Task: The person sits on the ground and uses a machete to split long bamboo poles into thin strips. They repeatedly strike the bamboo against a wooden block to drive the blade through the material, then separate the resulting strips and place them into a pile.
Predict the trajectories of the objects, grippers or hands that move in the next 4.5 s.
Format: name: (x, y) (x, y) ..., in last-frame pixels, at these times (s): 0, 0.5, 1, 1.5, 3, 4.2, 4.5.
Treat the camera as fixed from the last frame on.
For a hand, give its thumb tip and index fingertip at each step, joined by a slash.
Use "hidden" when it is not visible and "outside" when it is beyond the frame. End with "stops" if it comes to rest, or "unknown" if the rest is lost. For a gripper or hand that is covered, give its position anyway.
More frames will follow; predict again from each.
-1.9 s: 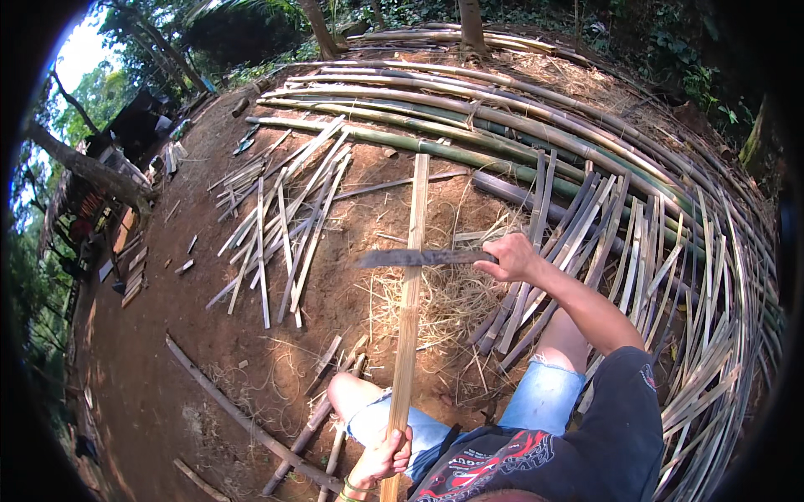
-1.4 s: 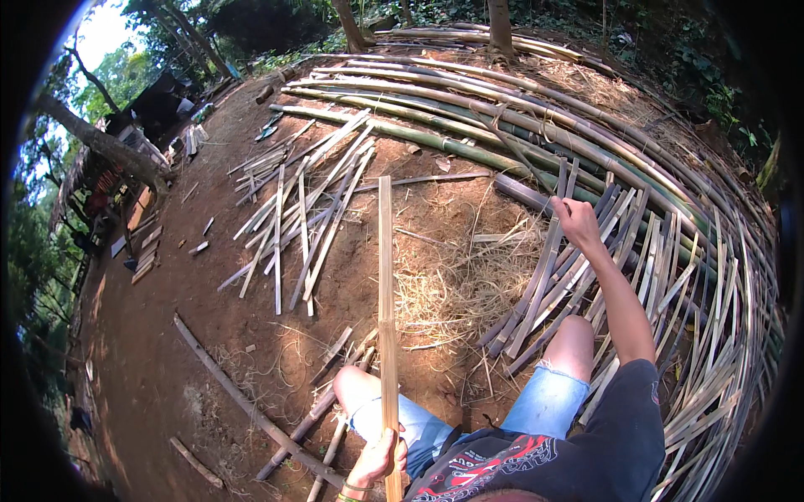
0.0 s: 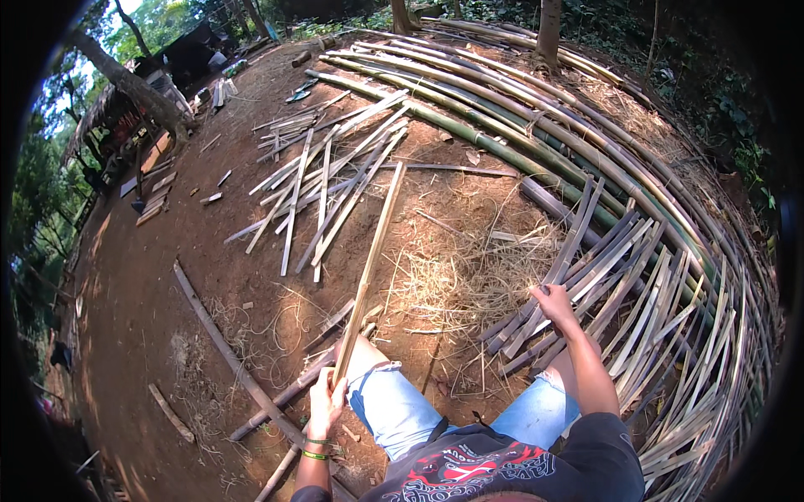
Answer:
machete: (534, 284) (517, 339) (595, 332) (663, 400) (671, 395) (666, 377) (660, 363)
pale shaved bamboo strip: (367, 276) (321, 176) hidden hidden hidden hidden hidden
dark grey bamboo strip: hidden hidden hidden (603, 299) (603, 299) (598, 302) (616, 309)
left hand: (345, 382)/(340, 374) (328, 191)/(300, 165) (508, 340)/(509, 324) (534, 371)/(531, 361) (538, 337)/(539, 327) (547, 346)/(536, 353) (535, 365)/(523, 368)
right hand: (533, 287)/(541, 301) (512, 351)/(523, 352) (588, 359)/(589, 370) (640, 420)/(638, 421) (642, 428)/(643, 424) (636, 410)/(638, 406) (635, 392)/(634, 390)

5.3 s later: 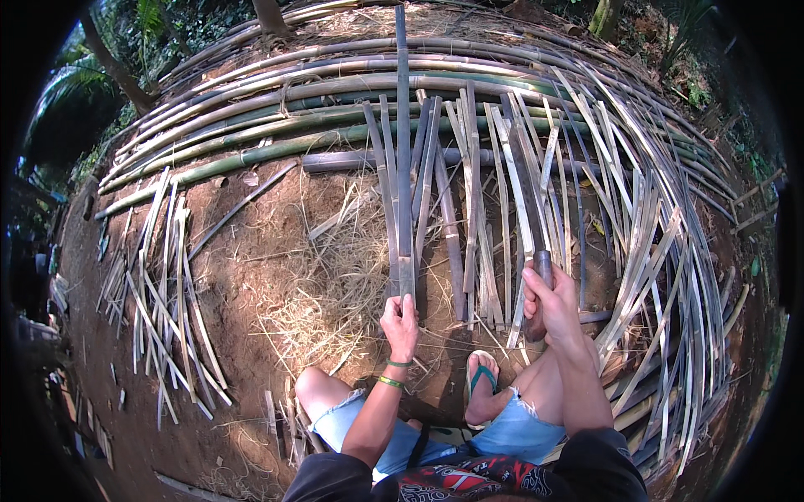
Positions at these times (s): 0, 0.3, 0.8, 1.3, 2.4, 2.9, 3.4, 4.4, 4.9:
machete: (534, 220) (496, 217) (431, 211) (393, 210) (338, 359) (338, 290) (351, 250) (427, 175) (415, 169)
dark grey bamboo strip: (404, 182) (337, 197) (274, 233) (273, 271) (247, 398) (230, 404) (268, 327) (466, 187) (523, 184)
left hand: (407, 296)/(409, 306) (368, 306)/(374, 313) (325, 327)/(332, 320) (330, 348)/(341, 354) (336, 443)/(353, 421) (342, 426)/(338, 403) (362, 423)/(349, 397) (448, 318)/(440, 300) (443, 283)/(434, 271)
right hand: (526, 270)/(527, 270) (494, 263)/(497, 266) (435, 246)/(443, 252) (405, 251)/(413, 251) (395, 389)/(403, 383) (381, 341)/(387, 338) (386, 308)/(392, 307) (428, 217)/(431, 225) (426, 219)/(430, 228)

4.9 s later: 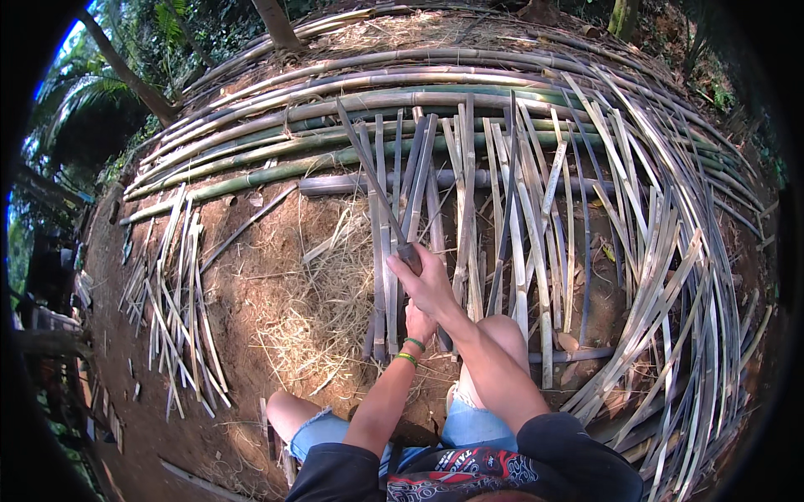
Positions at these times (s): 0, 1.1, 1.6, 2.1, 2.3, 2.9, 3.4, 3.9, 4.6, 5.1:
machete: (386, 207) (425, 200) (417, 210) (411, 208) (435, 204) (475, 195) (461, 192) (460, 197) (473, 199) (497, 199)
wide brown bamboo slat: (436, 226) (436, 226) (436, 226) (436, 226) (436, 226) (436, 226) (436, 226) (436, 226) (436, 226) (455, 232)
left hand: (440, 311)/(432, 298) (419, 281)/(413, 272) (471, 300)/(465, 287) (409, 318)/(398, 303) (401, 318)/(388, 303) (397, 313)/(397, 309) (409, 321)/(405, 317) (397, 326)/(388, 323) (404, 327)/(394, 318) (465, 321)/(453, 312)
right hand: (390, 260)/(400, 267) (417, 250)/(420, 258) (408, 256)/(414, 266) (405, 255)/(411, 265) (423, 243)/(427, 251) (458, 220)/(458, 232) (444, 220)/(446, 232) (446, 220)/(447, 232) (461, 219)/(462, 232) (485, 220)/(481, 229)

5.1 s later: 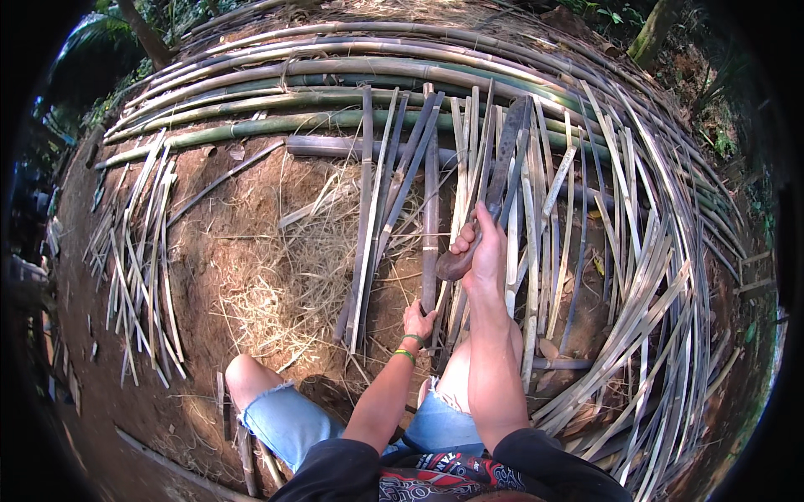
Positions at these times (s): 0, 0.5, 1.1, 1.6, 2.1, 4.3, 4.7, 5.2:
machete: (499, 182) (505, 185) (517, 187) (510, 186) (512, 183) (270, 243) (270, 236) (275, 244)
wide brown bamboo slat: (431, 213) (421, 213) (427, 220) (426, 213) (433, 213) (244, 211) stops
left hand: (435, 312)/(421, 300) (421, 293)/(413, 303) (418, 287)/(438, 293) (417, 306)/(401, 304) (421, 323)/(408, 320) (246, 217)/(258, 215) stops
right hand: (483, 203)/(476, 214) (488, 204)/(480, 214) (500, 206)/(491, 217) (491, 205)/(485, 218) (490, 204)/(486, 216) (327, 336)/(324, 329) (325, 320)/(325, 322) (324, 303)/(326, 317)

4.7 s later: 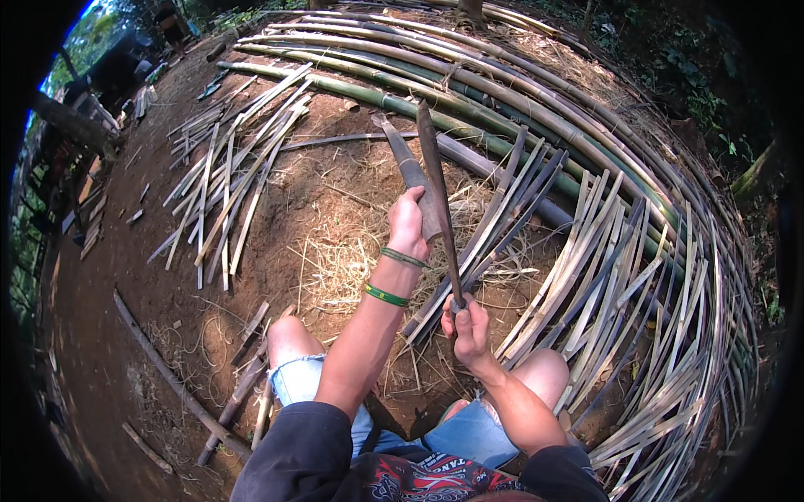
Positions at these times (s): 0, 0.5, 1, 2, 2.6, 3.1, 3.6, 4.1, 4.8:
machete: (443, 216) (435, 223) (463, 221) (410, 290) (431, 277) (438, 274) (437, 319) (430, 316) (419, 309)
wide brown bamboo slat: (413, 178) (406, 174) (397, 196) (356, 281) (343, 287) (349, 280) (362, 263) (363, 257) (354, 258)
left hand: (414, 186)/(427, 190) (410, 186)/(422, 190) (398, 213)/(407, 222) (368, 334)/(359, 316) (375, 399)/(361, 351) (388, 400)/(378, 367) (402, 373)/(386, 334) (400, 363)/(384, 324) (390, 360)/(374, 322)
right hand: (461, 308)/(446, 309) (456, 293)/(443, 306) (477, 285)/(455, 301) (403, 393)/(403, 382) (396, 390)/(400, 374) (441, 383)/(416, 379) (438, 439)/(422, 428) (431, 439)/(419, 426) (425, 438)/(412, 427)

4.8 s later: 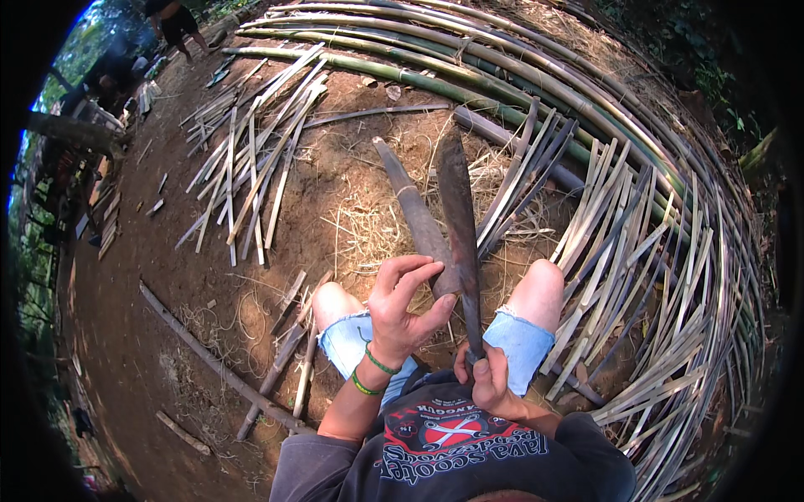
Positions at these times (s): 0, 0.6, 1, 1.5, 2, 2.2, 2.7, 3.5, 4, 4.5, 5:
machete: (465, 257) (471, 245) (455, 231) (452, 229) (452, 217) (451, 215) (471, 286) (461, 186) (448, 197) (408, 128) (375, 115)
wide brown bamboo slat: (418, 216) (422, 211) (418, 204) (418, 203) (416, 197) (417, 198) (423, 187) (430, 172) hidden hidden hidden
left hand: (450, 295)/(436, 265) (447, 302)/(440, 255) (448, 272)/(436, 245) (448, 270)/(436, 243) (448, 265)/(434, 230) (448, 259)/(432, 227) (657, 184)/(728, 107) unknown
right hand: (477, 362)/(461, 360) (475, 346)/(464, 352) (470, 344)/(464, 342) (470, 341)/(465, 341) (470, 326)/(465, 328) (466, 323)/(463, 323) (461, 308)/(460, 305) (471, 267)/(474, 278) (449, 239)/(461, 251) (445, 202)/(442, 242) (404, 170)/(412, 200)

